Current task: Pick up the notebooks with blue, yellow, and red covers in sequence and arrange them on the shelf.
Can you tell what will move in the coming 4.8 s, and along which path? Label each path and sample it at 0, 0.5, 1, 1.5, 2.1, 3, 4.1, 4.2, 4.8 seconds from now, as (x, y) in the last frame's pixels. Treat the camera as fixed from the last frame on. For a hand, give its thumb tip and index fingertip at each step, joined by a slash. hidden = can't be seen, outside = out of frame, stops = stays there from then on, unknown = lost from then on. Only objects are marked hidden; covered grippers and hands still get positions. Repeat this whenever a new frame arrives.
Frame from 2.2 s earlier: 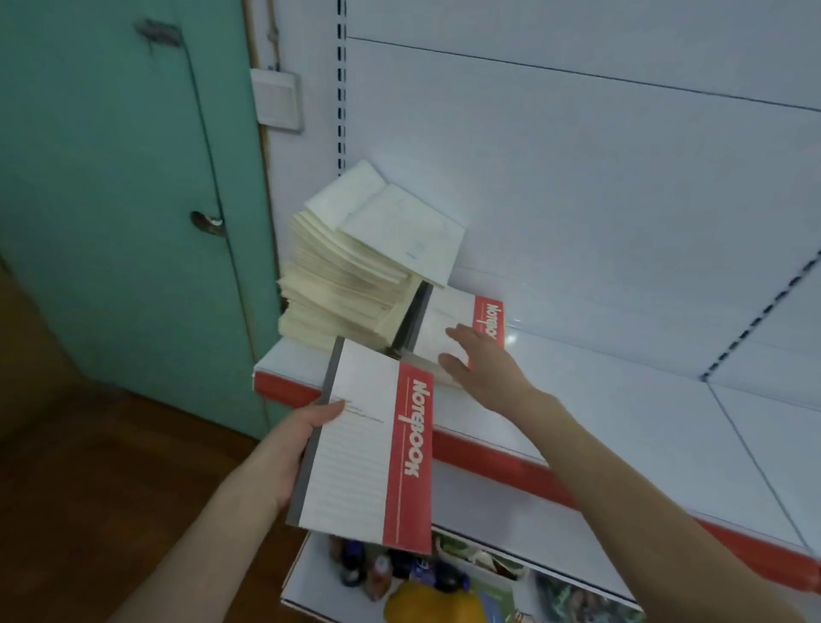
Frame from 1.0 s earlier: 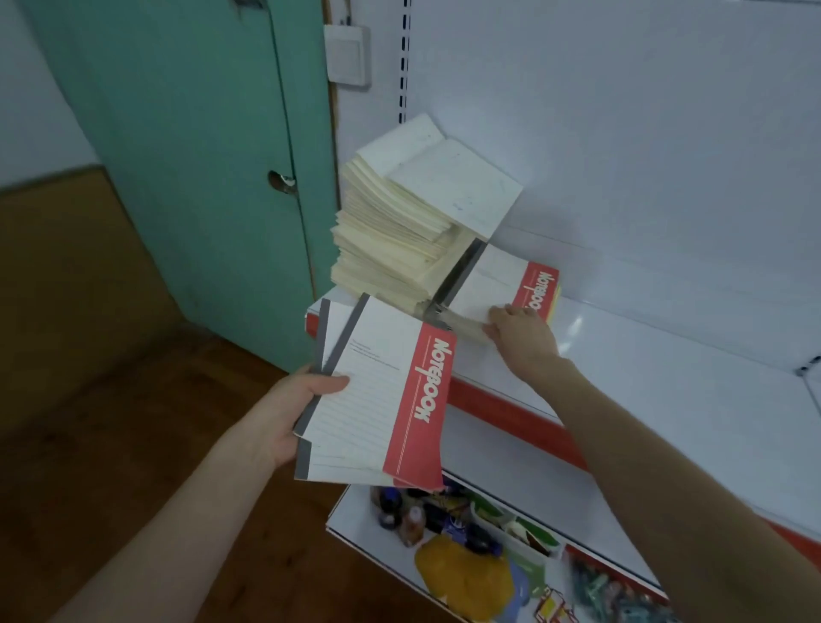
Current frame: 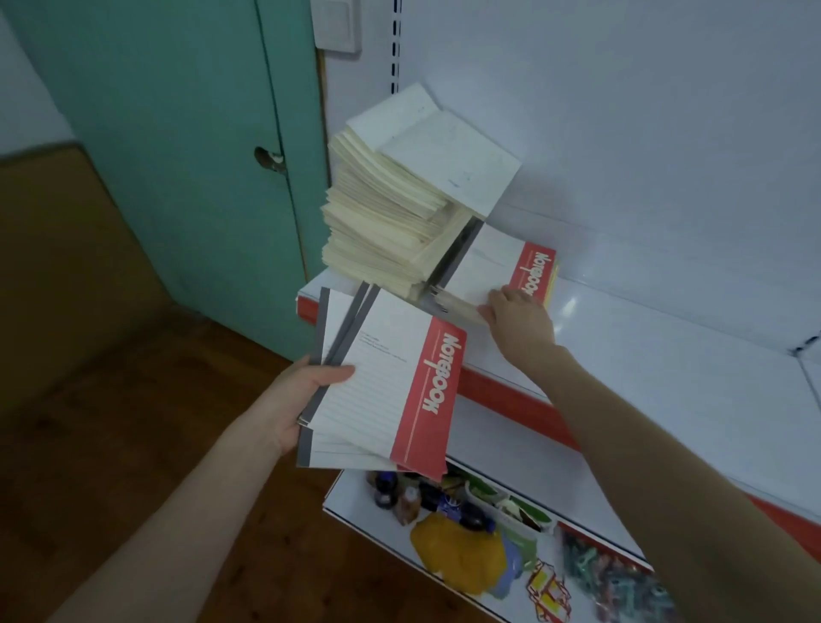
stack of red-banded notebooks: (384, 382) (420, 379) (478, 381) outside outside outside outside outside outside
left hand: (358, 374)/(358, 357) (386, 356)/(396, 356) (429, 384)/(440, 351) outside outside outside outside outside (751, 478)/(668, 437)
right hand: (487, 301)/(495, 301) (424, 423)/(420, 402) (512, 397)/(534, 390) outside outside outside outside outside (755, 335)/(737, 288)

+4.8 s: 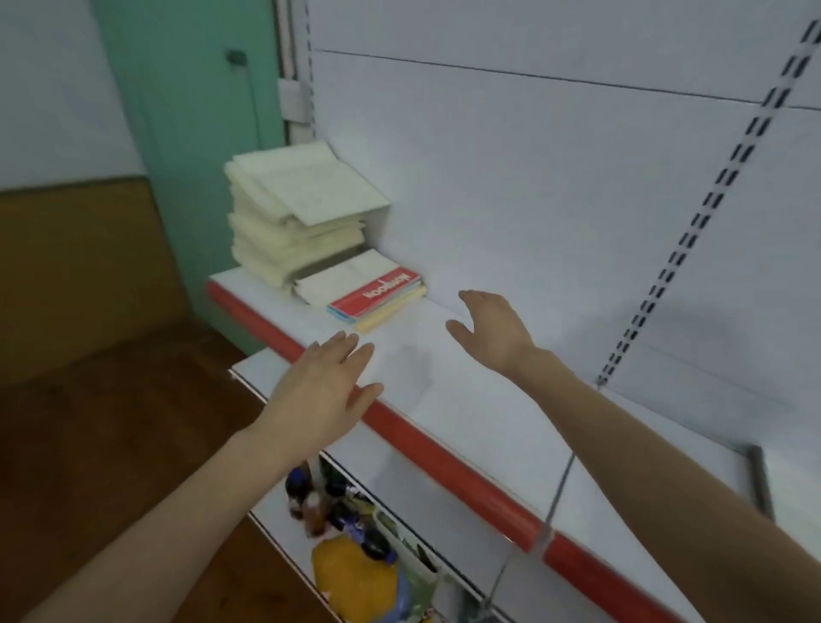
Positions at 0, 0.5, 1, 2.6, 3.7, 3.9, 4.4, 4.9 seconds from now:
stack of red-banded notebooks: (358, 284) (358, 284) (352, 280) (250, 329) (247, 336) (239, 343) (221, 336) (257, 341)
left hand: (375, 398)/(353, 374) (228, 310)/(230, 276) (240, 278)/(248, 255) (236, 297)/(250, 312) (232, 310)/(247, 326) (213, 315)/(224, 319) (194, 310)/(206, 312) (226, 298)/(249, 317)
right hand: (450, 317)/(462, 288) (317, 291)/(342, 289) (320, 288)/(333, 289) (190, 344)/(213, 334) (179, 336)/(203, 329) (289, 293)/(302, 297) (335, 295)/(334, 287) (199, 367)/(212, 366)

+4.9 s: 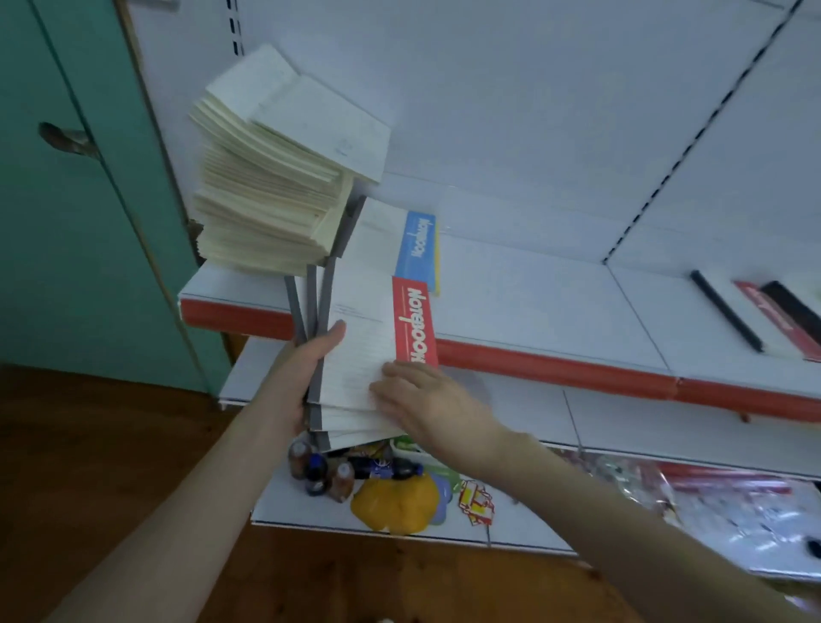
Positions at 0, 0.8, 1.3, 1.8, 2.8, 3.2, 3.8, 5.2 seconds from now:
stack of red-banded notebooks: (371, 351) (775, 385) (817, 347) (772, 313) (742, 312) stops
stack of blue-banded notebooks: (389, 241) (389, 241) (389, 241) (389, 241) (389, 241) (389, 241) (389, 241) (312, 358)
left hand: (345, 316)/(356, 327) (762, 357)/(759, 351) (784, 325)/(792, 313) (748, 301)/(757, 293) (749, 318)/(689, 307) (589, 364)/(528, 354) (376, 336)/(337, 301) (266, 343)/(275, 330)
right hand: (387, 411)/(381, 403) outside outside (815, 296)/(809, 290) (726, 254)/(717, 237) (566, 276)/(552, 254) (377, 272)/(384, 244) (315, 313)/(318, 284)

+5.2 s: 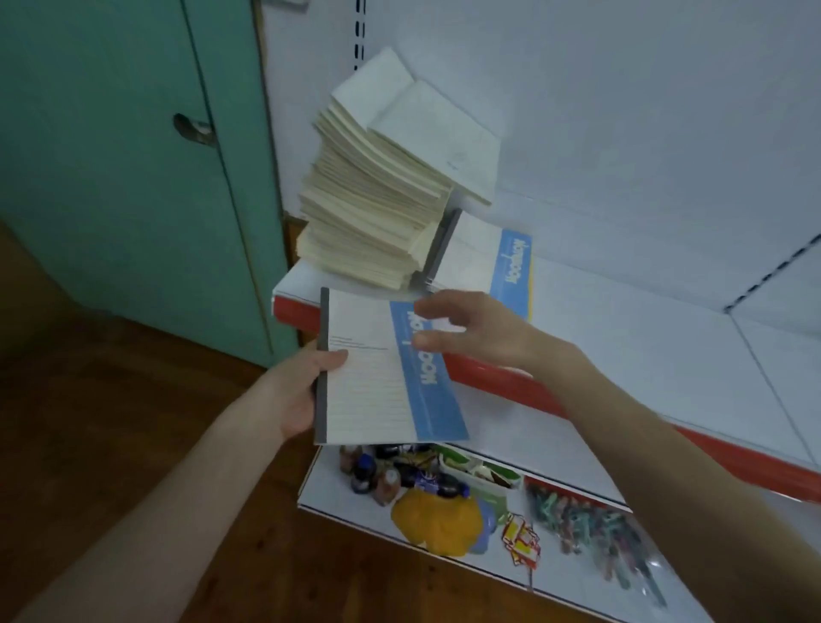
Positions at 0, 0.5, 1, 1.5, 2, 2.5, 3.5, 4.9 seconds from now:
stack of blue-banded notebooks: (384, 369) (396, 378) (412, 384) (403, 383) (400, 380) (394, 389) (432, 392) outside
left hand: (351, 357)/(359, 343) (374, 364)/(382, 354) (393, 360)/(400, 361) (384, 367)/(388, 364) (367, 332)/(380, 350) (374, 375)/(375, 364) (414, 372)/(414, 366) outside
right hand: (407, 337)/(410, 303) (501, 296)/(495, 291) (507, 305)/(502, 289) (455, 344)/(450, 311) (469, 331)/(469, 333) (464, 312)/(466, 285) (467, 500)/(439, 460) outside

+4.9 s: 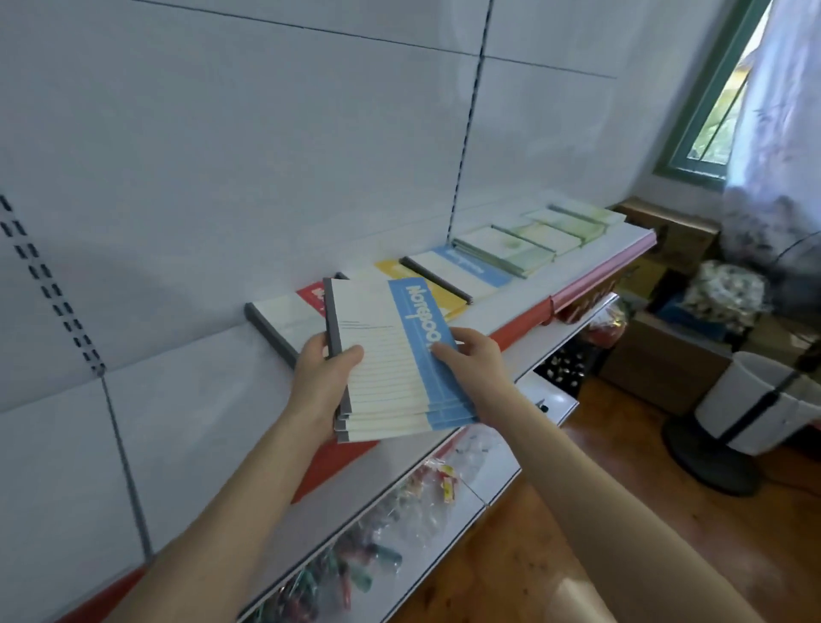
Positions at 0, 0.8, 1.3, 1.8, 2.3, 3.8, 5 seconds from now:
stack of blue-banded notebooks: (393, 357) (474, 267) (456, 281) (458, 278) (456, 268) stops
left hand: (357, 347)/(353, 330) (463, 260)/(456, 259) (451, 276)/(435, 264) (463, 267)/(450, 268) (426, 308)/(391, 327) unknown
right hand: (434, 340)/(432, 333) (501, 244)/(498, 243) (481, 256)/(479, 259) (478, 254)/(480, 263) (386, 261)/(359, 244) outside unknown

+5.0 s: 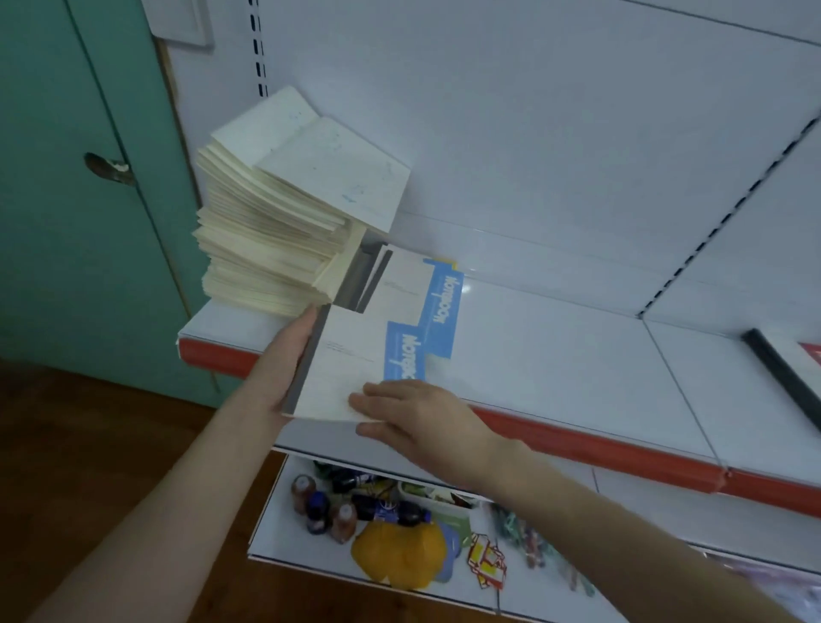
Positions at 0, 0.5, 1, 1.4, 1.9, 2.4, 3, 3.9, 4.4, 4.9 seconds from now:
stack of blue-banded notebooks: (359, 364) (292, 430) (341, 392) (302, 420) (331, 406) (394, 408) (818, 440) outside outside outside
left hand: (329, 310)/(358, 338) (262, 387)/(261, 386) (301, 345)/(331, 373) (278, 403)/(284, 388) (282, 351)/(313, 378) (356, 397)/(347, 356) outside outside outside outside
right hand: (357, 423)/(355, 396) (392, 338)/(403, 321) (355, 440)/(354, 424) (387, 333)/(391, 311) (402, 385)/(372, 358) (440, 396)/(445, 394) outside outside outside outside

